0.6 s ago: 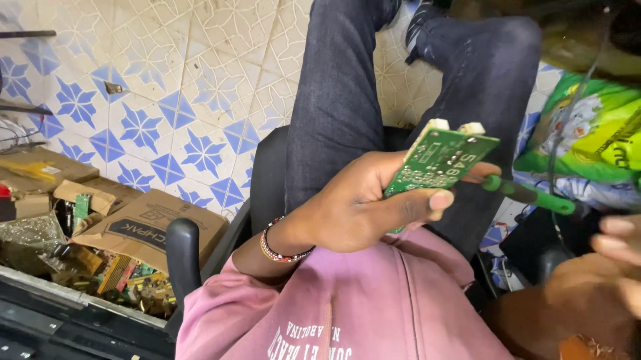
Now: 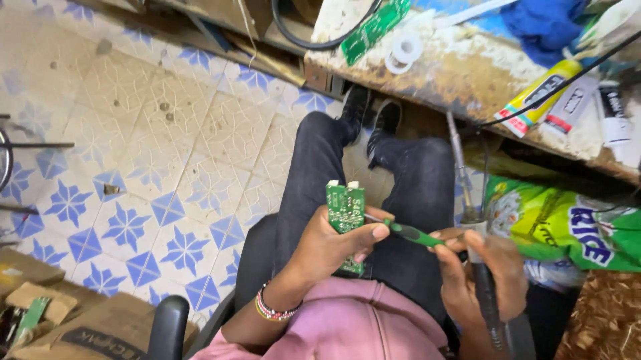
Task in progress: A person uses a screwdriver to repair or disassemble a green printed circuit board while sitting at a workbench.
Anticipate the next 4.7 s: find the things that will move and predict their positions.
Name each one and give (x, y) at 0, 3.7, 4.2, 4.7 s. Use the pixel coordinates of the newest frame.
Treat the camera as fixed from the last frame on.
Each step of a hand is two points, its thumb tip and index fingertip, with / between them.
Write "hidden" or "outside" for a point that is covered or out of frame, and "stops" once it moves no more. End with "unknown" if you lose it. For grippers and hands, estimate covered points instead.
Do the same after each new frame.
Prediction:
green circuit board with white connectors: (347, 222) (338, 193) (337, 194) (344, 194)
green and black screwdriver: (406, 232) hidden hidden (417, 184)
left hand: (386, 230)/(391, 222) (339, 171)/(342, 177) (344, 172)/(341, 180) (335, 170)/(364, 192)

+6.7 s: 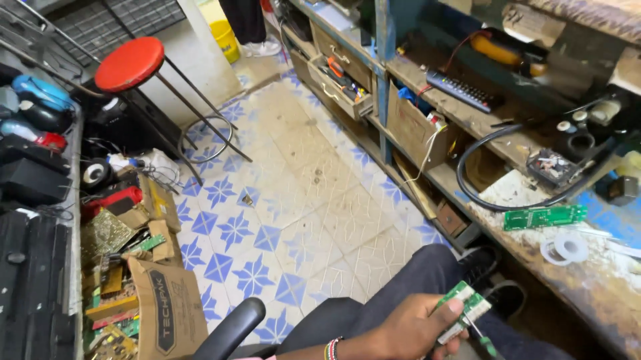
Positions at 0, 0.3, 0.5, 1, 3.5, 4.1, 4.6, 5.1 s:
green circuit board with white connectors: (457, 316) (465, 323) (455, 320) (454, 336) (442, 345) outside outside outside
green and black screwdriver: hidden outside outside (618, 285) (587, 269) stops
left hand: (459, 298)/(462, 332) (475, 330)/(468, 338) (459, 319)/(467, 320) (449, 295)/(470, 356) (445, 299)/(438, 358) (483, 321)/outside (478, 313)/outside (468, 303)/outside

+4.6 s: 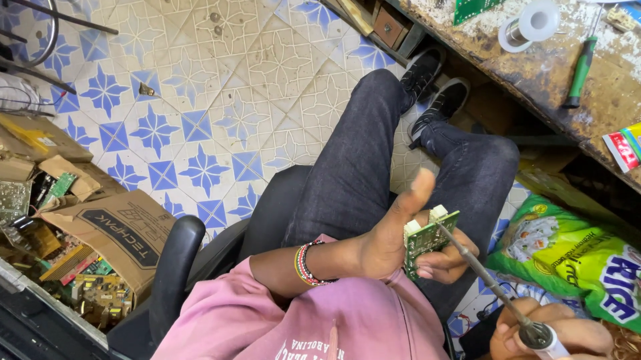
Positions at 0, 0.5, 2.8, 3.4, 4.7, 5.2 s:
green circuit board with white connectors: (426, 243) (428, 243) (437, 232) (431, 245) (422, 183) (466, 129)
soldering iron: (529, 329) (531, 330) (541, 312) (532, 295) (628, 298) (611, 265)
left hand: (427, 175)/(418, 259) (414, 168)/(418, 262) (429, 177)/(431, 247) (447, 208)/(426, 249) (460, 217)/(437, 215) (478, 118)/(473, 127)
right hand: (524, 313)/(526, 338) (552, 343)/(541, 348) outside/(570, 339) (574, 320)/(560, 305) outside/(588, 336) outside/(634, 280)

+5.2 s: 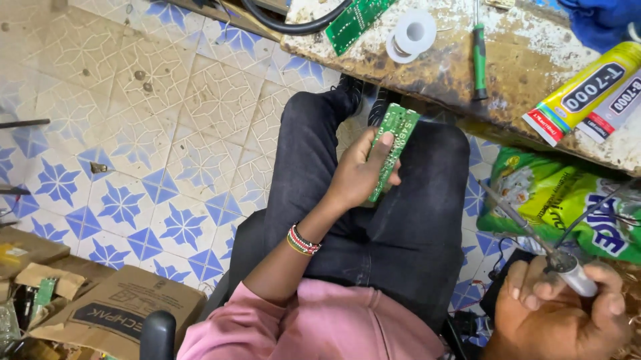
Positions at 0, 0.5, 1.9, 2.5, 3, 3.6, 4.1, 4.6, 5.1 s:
green circuit board with white connectors: (390, 150) (381, 121) stops
soldering iron: (559, 261) (529, 228) (457, 172) stops
left hand: (394, 140)/(398, 143) (399, 128)/(382, 134) (394, 129)/(377, 132) (396, 132)/(372, 132) stops
right hand: (611, 300)/(583, 273) (581, 254)/(559, 229) (469, 192)/(471, 181) (460, 190)/(463, 181) (465, 183)/(468, 178) (451, 187)/(457, 178) (459, 184)/(464, 178) stops

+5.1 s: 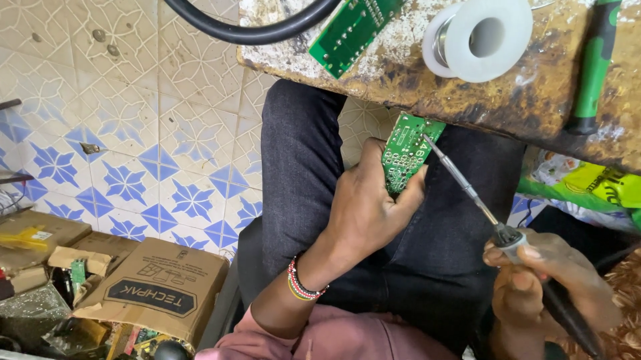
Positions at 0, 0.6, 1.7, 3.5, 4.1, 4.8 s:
green circuit board with white connectors: (409, 152) (411, 152) (410, 153) (419, 160) (417, 147) (417, 145)
soldering iron: (507, 236) (509, 241) (504, 248) (504, 245) (511, 236) (553, 216)
left hand: (422, 174)/(388, 167) (423, 174)/(390, 168) (422, 175)/(390, 166) (436, 182)/(404, 166) (431, 168)/(402, 163) (430, 166)/(397, 160)
right hand: (515, 268)/(521, 244) (515, 276)/(520, 240) (512, 281)/(515, 248) (529, 270)/(525, 243) (531, 273)/(525, 245) (590, 245)/(578, 219)

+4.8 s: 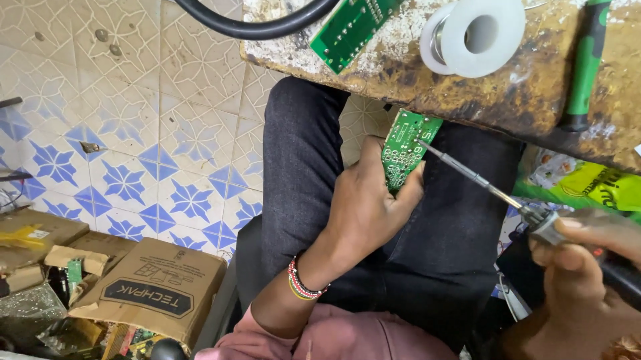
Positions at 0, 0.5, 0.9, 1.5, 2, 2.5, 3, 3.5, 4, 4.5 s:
soldering iron: (537, 218) (562, 197) (541, 213) (516, 235) (501, 234) (499, 236) (625, 146) (628, 135) (625, 136) (516, 232)
right hand: (570, 246)/(561, 221) (611, 217)/(591, 197) (572, 241)/(570, 222) (538, 236)/(492, 248) (517, 265)/(521, 244) (509, 274)/(513, 251) outside/(580, 184) outside/(589, 180) outside/(590, 180) (542, 258)/(534, 251)

